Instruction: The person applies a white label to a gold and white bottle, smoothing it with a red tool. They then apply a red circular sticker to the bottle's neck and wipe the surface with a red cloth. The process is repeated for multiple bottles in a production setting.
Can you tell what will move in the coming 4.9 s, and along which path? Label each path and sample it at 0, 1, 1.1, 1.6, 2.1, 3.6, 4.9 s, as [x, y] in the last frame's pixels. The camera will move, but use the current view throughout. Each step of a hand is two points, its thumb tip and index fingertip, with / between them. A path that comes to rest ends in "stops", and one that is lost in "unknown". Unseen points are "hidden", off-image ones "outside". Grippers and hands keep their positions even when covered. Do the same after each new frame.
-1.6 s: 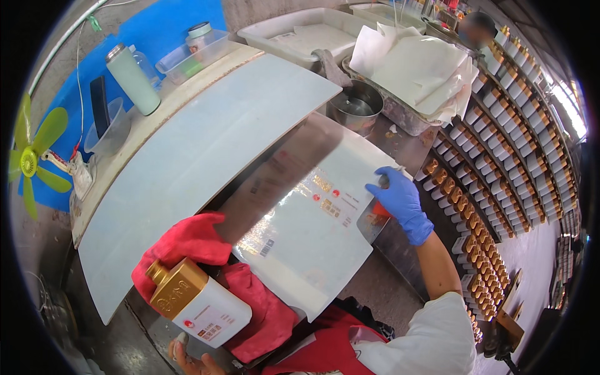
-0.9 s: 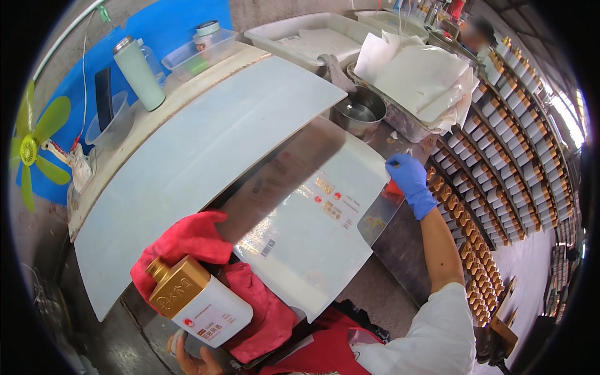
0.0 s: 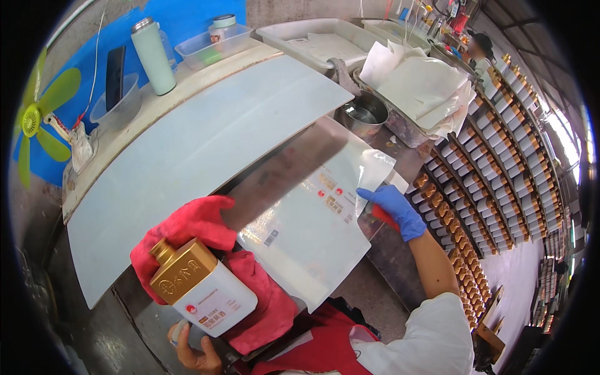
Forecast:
red scraper: [383, 217] [381, 219] [325, 244] [228, 266] [230, 278] [228, 266] hidden
left hand: [203, 336]/[185, 324] [182, 327]/[168, 316] [172, 301]/[159, 288] [158, 261]/[151, 245] [171, 282]/[167, 274] [164, 266]/[160, 264] [172, 264]/[163, 246]
right hand: [359, 191]/[363, 197] [360, 191]/[364, 188] [289, 215]/[292, 211] [178, 247]/[185, 244] [181, 256]/[185, 252] [181, 249]/[188, 245] [201, 297]/[159, 257]

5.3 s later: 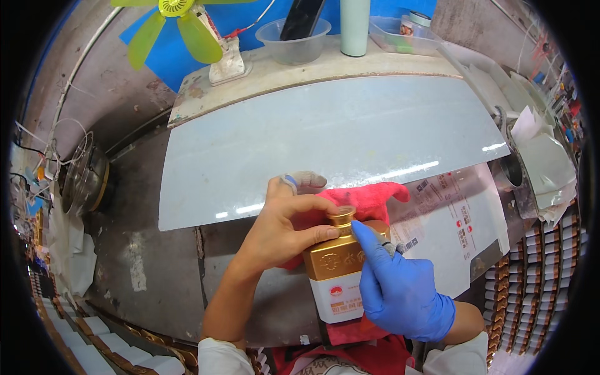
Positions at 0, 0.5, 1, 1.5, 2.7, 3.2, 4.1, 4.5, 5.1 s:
gold and white bottle: [345, 270] [345, 271] [358, 268] [347, 268] [352, 269] [350, 269] [349, 271] [351, 327] [466, 323]
red scraper: hidden [393, 296] [392, 295] [397, 286] [391, 294] [393, 296] [403, 224] [414, 372] [483, 349]
left hand: [336, 237]/[335, 211] [331, 234]/[337, 210] [365, 279]/[350, 240] [312, 248]/[307, 231] [341, 281]/[331, 237] [351, 290]/[347, 249] [220, 307]/[233, 267] [211, 313]/[228, 279] [217, 293]/[221, 271]
right hand: [373, 270]/[359, 224] [372, 239]/[353, 193] [379, 243]/[370, 188] [381, 240]/[368, 188] [389, 245]/[383, 196] [387, 249]/[381, 198] [342, 217]/[345, 211] [384, 353]/[402, 335] [487, 325]/[492, 322]

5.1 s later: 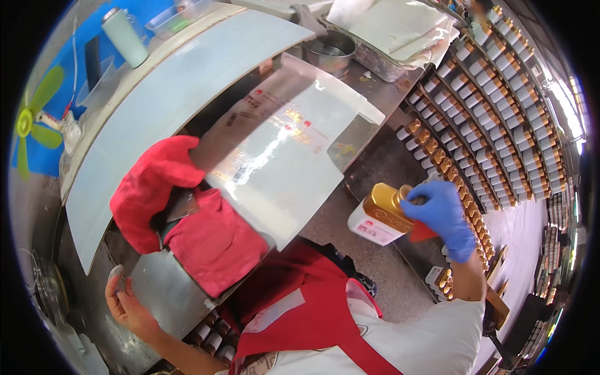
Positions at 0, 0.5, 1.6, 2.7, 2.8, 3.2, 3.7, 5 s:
gold and white bottle: [382, 215] [383, 189] hidden hidden hidden hidden hidden [314, 220]
gold and white bottle: hidden hidden hidden [169, 243] [175, 219] [179, 221] [170, 227] [171, 226]
red scraper: [421, 232] [388, 202] hidden hidden hidden [250, 215] [252, 142] [283, 217]
printed label with barcode: [228, 170] [228, 170] [228, 170] [228, 170] [228, 170] [228, 170] [228, 170] [233, 196]
left hand: [118, 292]/[114, 276] [130, 317]/[124, 307] unknown
right hand: [402, 204]/[409, 198] [391, 188]/[394, 191] [326, 158]/[322, 164] [211, 232]/[189, 197] [207, 220]/[201, 195] [210, 213]/[206, 189] [230, 158]/[223, 139] [246, 196]/[244, 190]

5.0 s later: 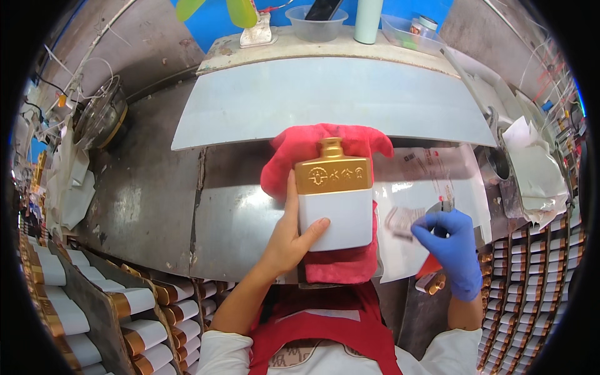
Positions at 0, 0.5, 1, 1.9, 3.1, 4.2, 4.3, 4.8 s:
red scraper: [429, 265] [371, 261] [369, 256] stops
printed label with barcode: [405, 222] [342, 223] stops
left hand: [324, 220]/[291, 172] [326, 214]/[299, 178] [339, 227]/[295, 179] [318, 201]/[289, 166] [321, 208]/[293, 176] stops
right hand: [416, 232]/[417, 226] [360, 224]/[362, 218] [358, 221]/[365, 217] [348, 220]/[365, 191] [353, 221]/[368, 195] [350, 216]/[365, 193] stops

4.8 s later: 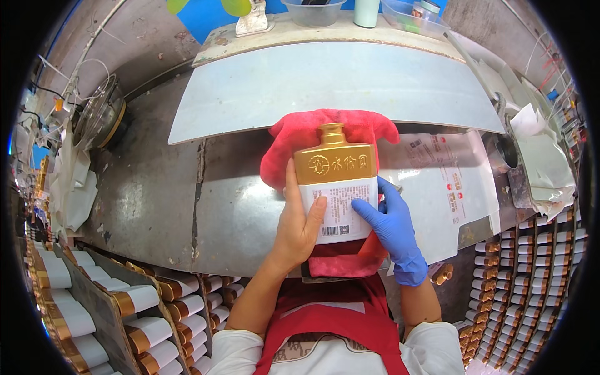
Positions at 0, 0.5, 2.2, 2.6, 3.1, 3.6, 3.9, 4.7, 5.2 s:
red scraper: [371, 249] [388, 238] [408, 203] [340, 205] [344, 215] [326, 262] [338, 190] [340, 205] [410, 247]
printed label with barcode: [343, 210] [341, 209] [343, 210] [328, 218] [335, 208] [348, 212] [337, 218] [320, 218] hidden
left hand: [322, 200]/[291, 161] [298, 191]/[289, 161] [317, 199]/[290, 159] [318, 199]/[290, 159] [316, 200]/[294, 161] [288, 204]/[289, 174] [319, 271]/[294, 195] [332, 238]/[290, 190] [335, 240]/[349, 212]
right hand: [354, 203]/[365, 181] [377, 190]/[379, 174] [425, 196]/[415, 182] [346, 217]/[357, 185] [365, 228]/[357, 227] [336, 268]/[334, 257] [356, 218]/[344, 209] [353, 240]/[347, 231] [408, 225]/[406, 218]

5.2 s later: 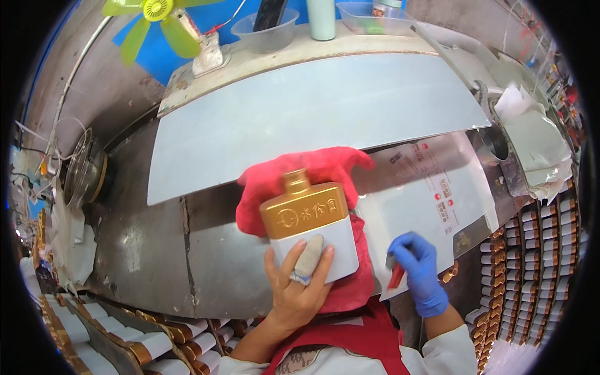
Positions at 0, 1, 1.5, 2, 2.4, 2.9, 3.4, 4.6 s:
gold and white bottle: [308, 230] [296, 234] stops
red scraper: [397, 275] [446, 167] [453, 165] [448, 162] [454, 157] [457, 164] [450, 158] [452, 184]
left hand: [319, 278]/[326, 255] [304, 277]/[301, 253] [306, 277]/[312, 255] stops
right hand: [392, 253]/[389, 246] [426, 155]/[427, 130] [430, 159]/[430, 133] [427, 156]/[428, 130] [430, 147]/[430, 126] [435, 154]/[438, 126] [429, 143]/[429, 124] [438, 161]/[451, 156]

